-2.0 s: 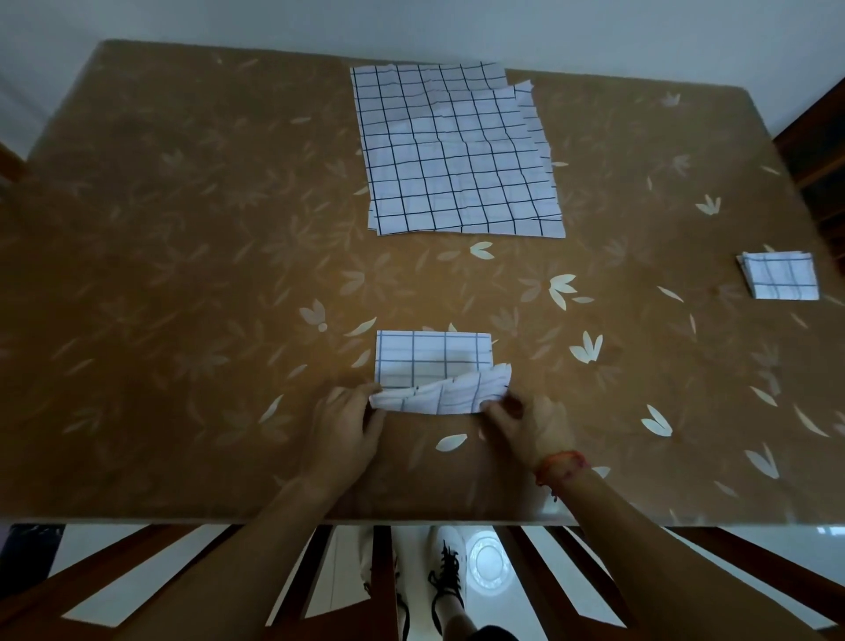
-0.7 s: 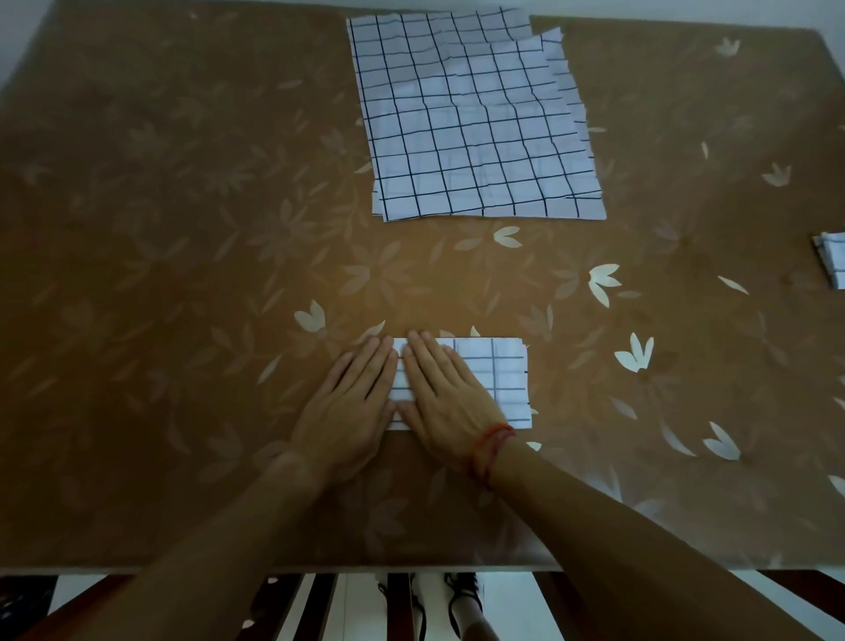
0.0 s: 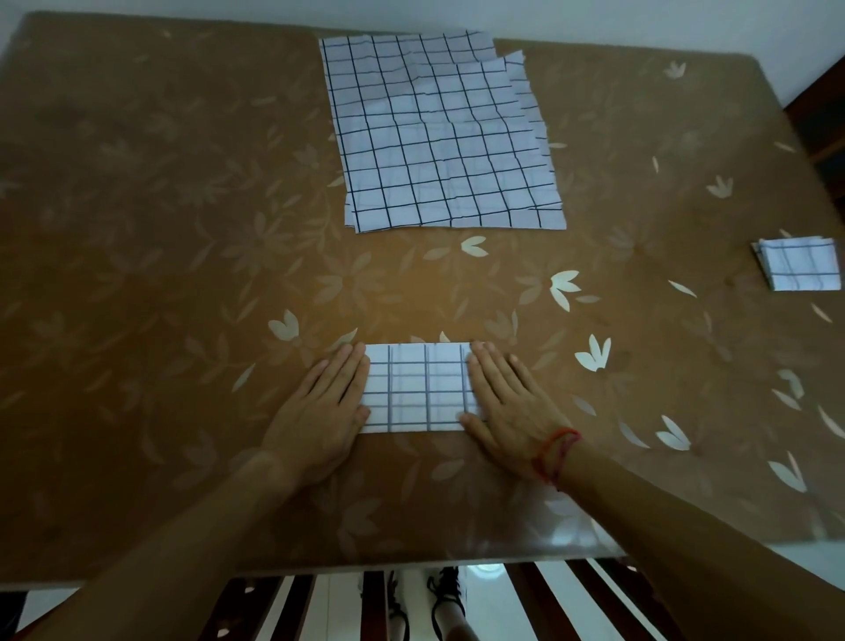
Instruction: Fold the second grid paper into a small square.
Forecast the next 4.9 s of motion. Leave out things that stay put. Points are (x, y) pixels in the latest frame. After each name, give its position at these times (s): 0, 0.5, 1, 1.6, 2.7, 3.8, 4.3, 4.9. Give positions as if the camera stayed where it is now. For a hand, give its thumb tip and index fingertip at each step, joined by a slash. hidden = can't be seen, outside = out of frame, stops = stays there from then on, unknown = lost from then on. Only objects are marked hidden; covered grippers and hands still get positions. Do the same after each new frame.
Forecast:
small folded white grid paper: (422, 387) (423, 387) (423, 386) (422, 386) (437, 406) (427, 392) stops
left hand: (365, 398)/(360, 357) (365, 399)/(360, 359) (365, 398)/(361, 357) (366, 397)/(360, 356) (398, 457)/(404, 429) (382, 408)/(374, 389) (389, 411)/(392, 374) (384, 411)/(386, 373)
right hand: (462, 406)/(476, 354) (466, 409)/(458, 335) (459, 398)/(465, 340) (461, 352)/(468, 367) (479, 460)/(494, 451) (459, 401)/(467, 367) (428, 393)/(423, 356) (406, 403)/(409, 365)

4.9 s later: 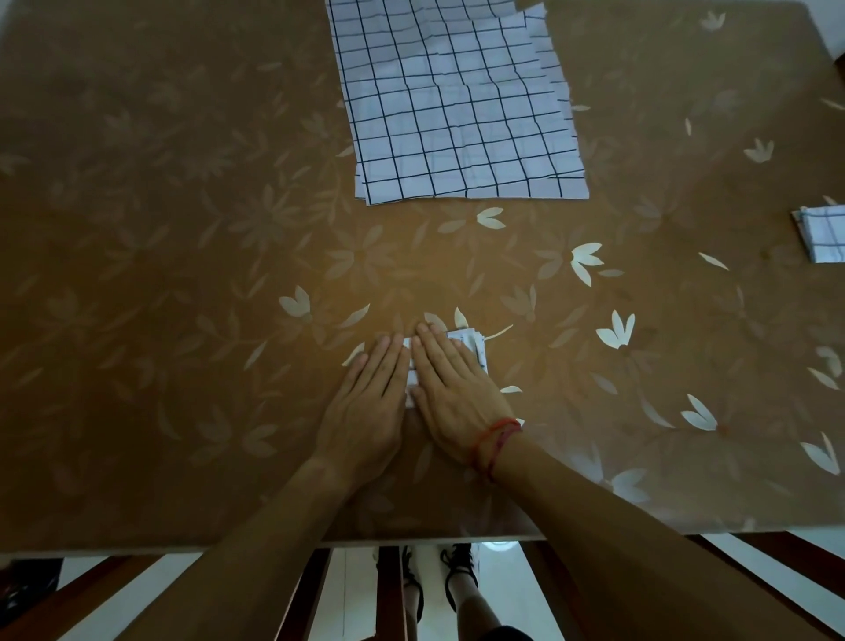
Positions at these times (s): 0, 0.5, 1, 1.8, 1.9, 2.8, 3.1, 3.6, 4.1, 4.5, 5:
small folded white grid paper: (440, 370) (440, 370) (440, 369) (451, 379) (455, 375) (575, 405) (603, 420) (598, 426) (575, 420) (568, 420) (576, 423)
left hand: (398, 388)/(399, 350) (396, 390)/(400, 352) (412, 369)/(415, 328) (424, 366)/(431, 357) (435, 361)/(440, 352) (541, 408)/(531, 394) (558, 426)/(565, 418) (556, 426)/(554, 417) (534, 419)/(533, 408) (533, 416)/(532, 408) (533, 404)/(534, 384)
right hand: (420, 381)/(423, 343) (467, 382)/(473, 341) (455, 381)/(454, 306) (457, 355)/(465, 342) (469, 358)/(475, 352) (618, 398)/(611, 387) (638, 411)/(650, 408) (632, 416)/(644, 420) (593, 411)/(609, 412) (594, 407)/(598, 403) (616, 394)/(609, 384)

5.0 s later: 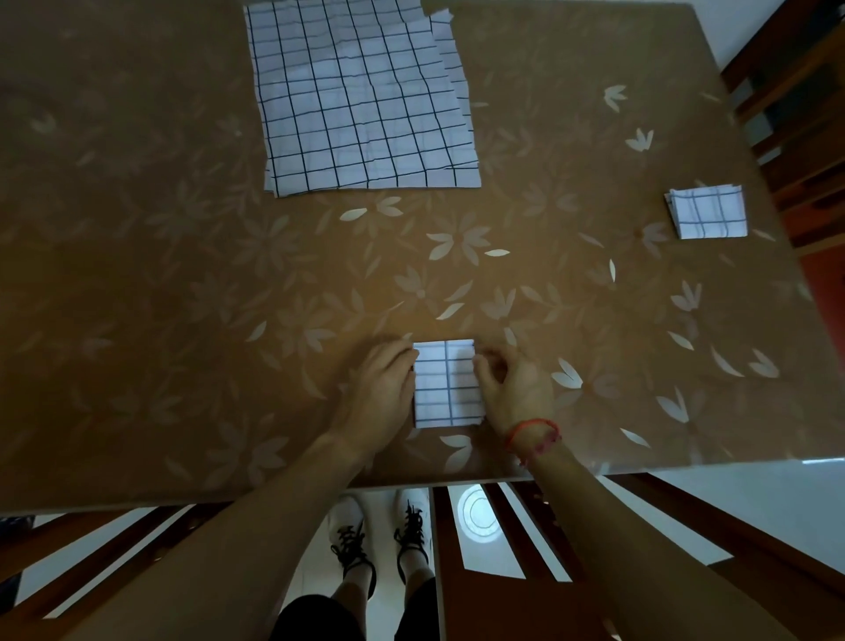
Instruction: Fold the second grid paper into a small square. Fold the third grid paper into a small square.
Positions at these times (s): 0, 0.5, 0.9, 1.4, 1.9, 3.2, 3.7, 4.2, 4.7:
left hand: (406, 367)/(412, 351) (419, 395)/(417, 350) (414, 397)/(415, 356) (406, 443)/(413, 390) (390, 359)/(403, 358) (403, 362)/(415, 358) (340, 334)/(342, 307) unknown
right hand: (478, 355)/(479, 349) (423, 384)/(426, 354) (441, 396)/(458, 348) (438, 420)/(455, 345) (479, 379)/(481, 389) (481, 350)/(463, 358) (433, 314)/(451, 291) unknown

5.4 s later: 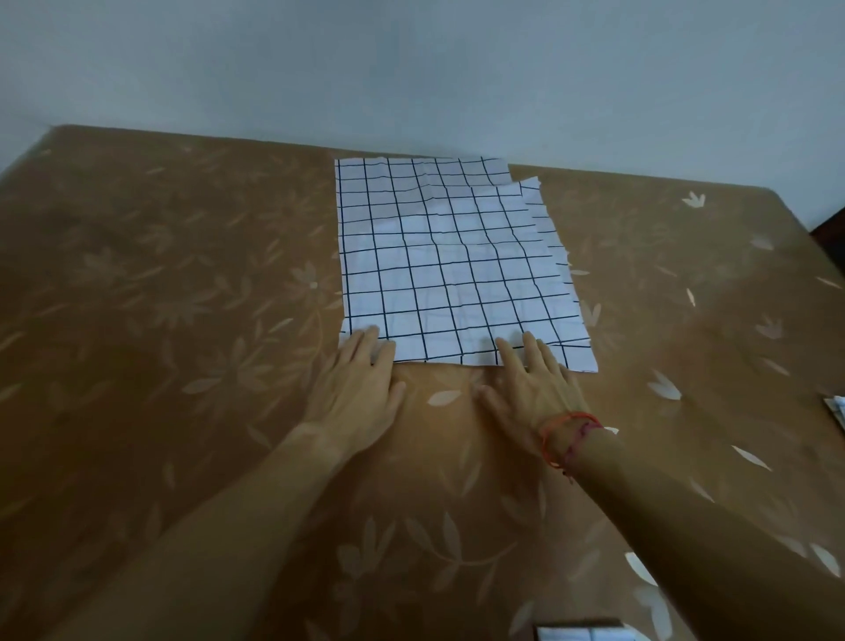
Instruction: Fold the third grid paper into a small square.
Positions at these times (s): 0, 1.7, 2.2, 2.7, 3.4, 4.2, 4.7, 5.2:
white grid paper sheet: (448, 260) (260, 466) (255, 610) (261, 588) (289, 518) (276, 514) stops
left hand: (403, 373)/(393, 333) outside outside outside (59, 573)/(72, 521) outside outside outside

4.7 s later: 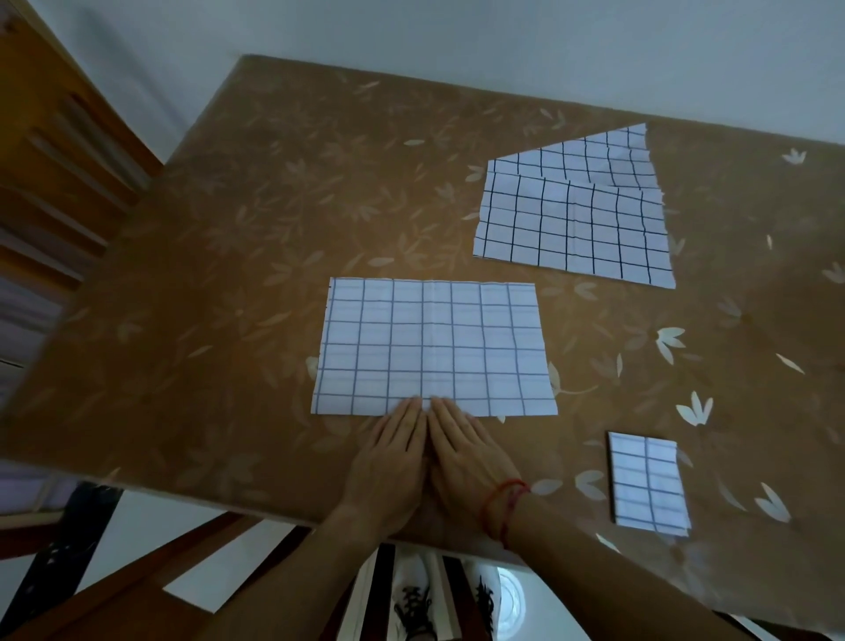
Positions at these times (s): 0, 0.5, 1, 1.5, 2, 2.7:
left hand: (424, 454)/(420, 413) (377, 450)/(362, 423) (347, 450)/(321, 422) (375, 421)/(360, 383) (442, 390)/(443, 346) (444, 387)/(443, 345)
right hand: (431, 454)/(436, 420) (429, 466)/(448, 432) (515, 456)/(537, 408) (513, 431)/(534, 402) (525, 412)/(535, 394) (528, 315)/(538, 331)

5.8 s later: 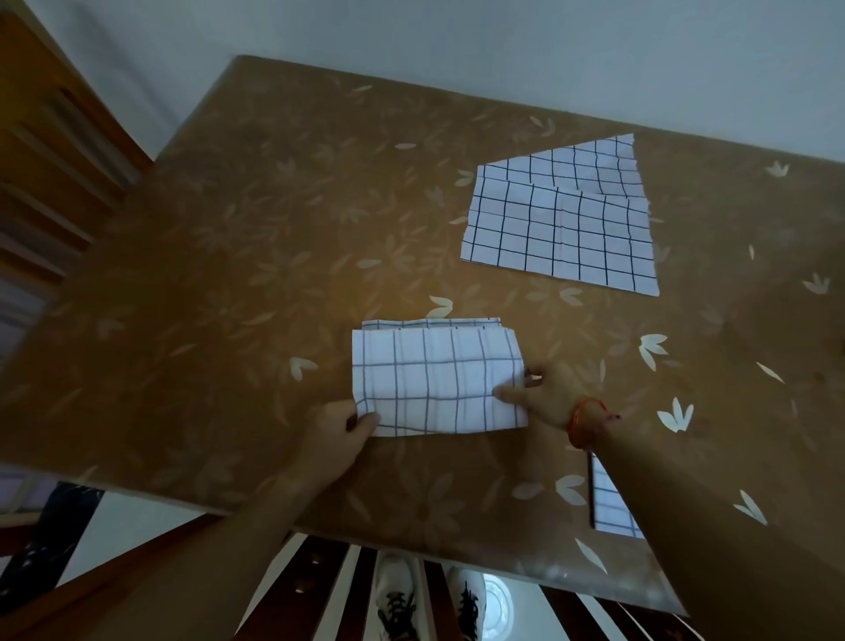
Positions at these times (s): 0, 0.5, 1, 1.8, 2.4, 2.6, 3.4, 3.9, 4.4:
left hand: (375, 412)/(355, 439) (361, 400)/(361, 408) (368, 409)/(360, 391) (421, 473)/(419, 428) (390, 474)/(376, 427) (387, 474)/(377, 425) (384, 474)/(375, 425) (434, 428)/(434, 397) (418, 441)/(424, 421)

